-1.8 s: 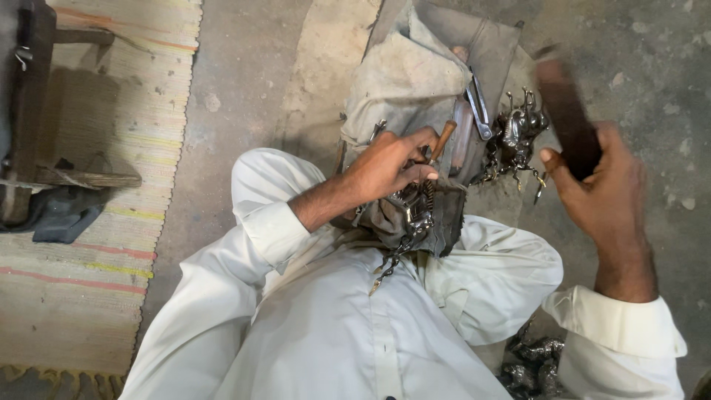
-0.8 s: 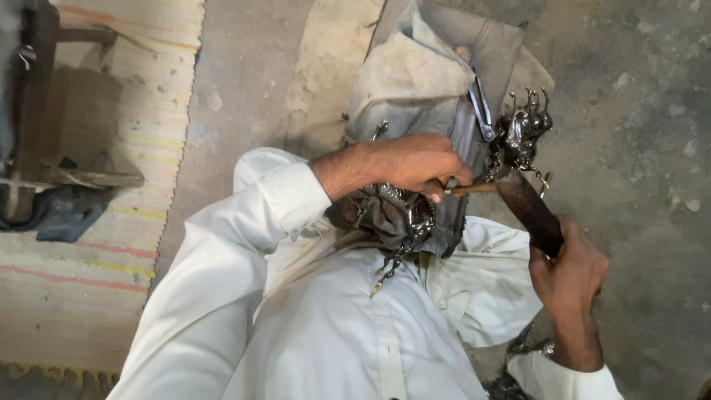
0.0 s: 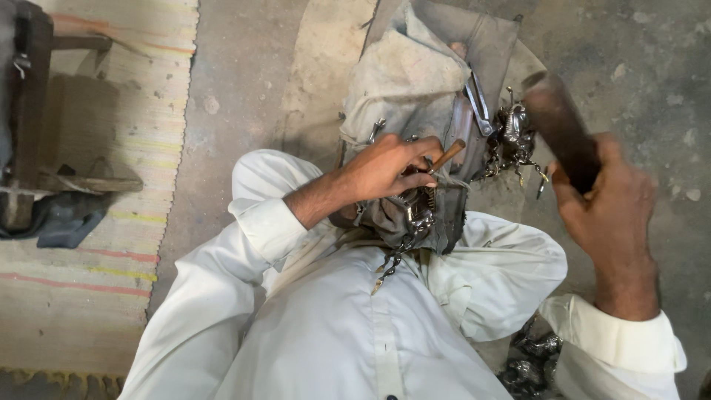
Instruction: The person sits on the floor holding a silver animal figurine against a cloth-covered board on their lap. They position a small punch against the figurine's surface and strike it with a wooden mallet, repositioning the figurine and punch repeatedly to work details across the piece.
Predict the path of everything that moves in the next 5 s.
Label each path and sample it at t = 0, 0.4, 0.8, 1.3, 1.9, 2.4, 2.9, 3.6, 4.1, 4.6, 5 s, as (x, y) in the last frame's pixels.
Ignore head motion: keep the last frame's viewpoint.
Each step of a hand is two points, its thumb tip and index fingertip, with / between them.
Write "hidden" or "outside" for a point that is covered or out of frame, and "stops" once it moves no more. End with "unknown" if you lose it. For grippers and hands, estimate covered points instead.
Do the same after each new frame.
dark wooden mallet stick: (568, 139) (542, 181) (544, 205) (578, 239) (541, 253) (513, 237) (561, 175) (563, 197) (543, 241) (556, 265) (527, 237)
small brown punch: (443, 159) (453, 164) (467, 181) (470, 196) (467, 202) (466, 181) (448, 171) (458, 175) (466, 200) (464, 207) (456, 188)
left hand: (435, 186)/(434, 160) (442, 189)/(447, 163) (441, 201)/(458, 177) (440, 207)/(460, 190) (436, 207)/(450, 197) (437, 197)/(449, 178) (435, 192)/(441, 169) (438, 198)/(449, 173) (434, 207)/(451, 197) (434, 210)/(448, 199) (434, 204)/(450, 187)
right hand: (552, 171)/(576, 156) (521, 198)/(550, 184) (542, 228)/(561, 205) (538, 241)/(557, 241) (518, 251)/(541, 247) (504, 258)/(522, 246) (544, 194)/(572, 177) (531, 209)/(560, 198) (525, 246)/(547, 232) (526, 256)/(549, 252) (517, 249)/(538, 241)

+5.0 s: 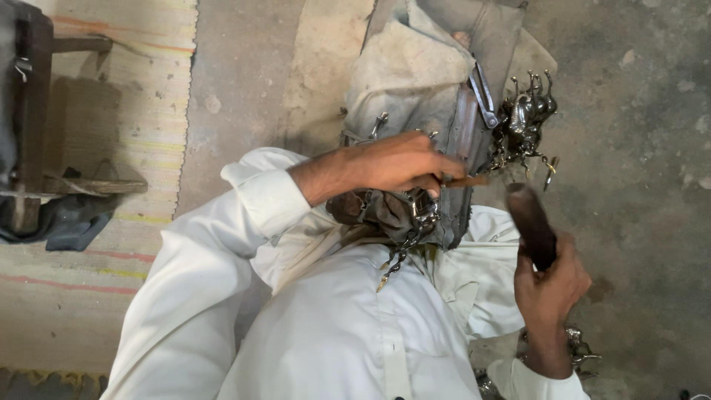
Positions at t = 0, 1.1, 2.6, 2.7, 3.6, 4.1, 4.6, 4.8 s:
dark wooden mallet stick: (535, 231) (617, 166) (580, 231) (547, 221) (539, 190) (573, 207) (530, 230) (525, 239)
small brown punch: (462, 182) (451, 166) (456, 180) (453, 181) (443, 164) (449, 175) (462, 196) (462, 203)
left hand: (439, 199)/(456, 181) (437, 188)/(438, 167) (433, 198)/(447, 177) (431, 200)/(443, 178) (429, 188)/(435, 168) (435, 196)/(442, 173) (436, 205)/(454, 189) (434, 210)/(451, 196)
right hand: (525, 243)/(547, 235) (557, 193)/(589, 171) (541, 232)/(569, 224) (541, 233)/(559, 214) (548, 213)/(554, 173) (535, 207)/(568, 202) (533, 247)/(546, 228) (526, 254)/(539, 237)

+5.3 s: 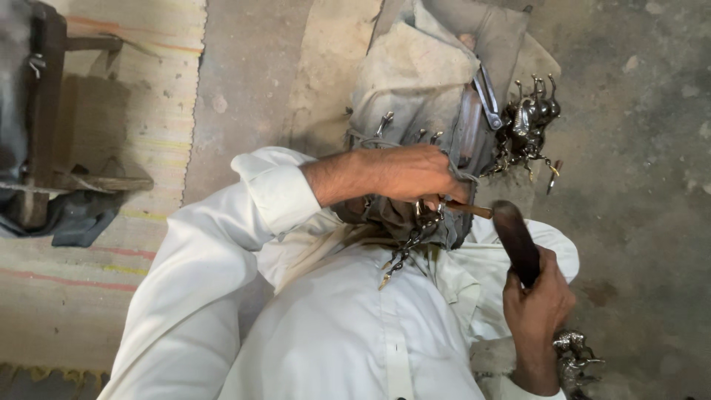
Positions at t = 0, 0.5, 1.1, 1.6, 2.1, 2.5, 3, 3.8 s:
dark wooden mallet stick: (520, 249) (517, 236) (557, 190) (548, 190) (554, 220) (613, 259) (538, 227) (522, 200)
small brown punch: (467, 208) (454, 178) (445, 173) (436, 170) (451, 197) (458, 199) (443, 177) (440, 135)
left hand: (437, 209)/(452, 199) (436, 197)/(446, 175) (426, 189)/(433, 173) (426, 186)/(432, 167) (415, 198)/(451, 189) (434, 204)/(449, 193) (441, 188)/(455, 172) (438, 165)/(432, 140)
right hand: (515, 274)/(532, 253) (515, 256)/(531, 238) (560, 204)/(562, 175) (551, 201)/(555, 176) (570, 234)/(571, 210) (575, 244)/(605, 239) (525, 253)/(561, 238) (501, 224)/(505, 200)

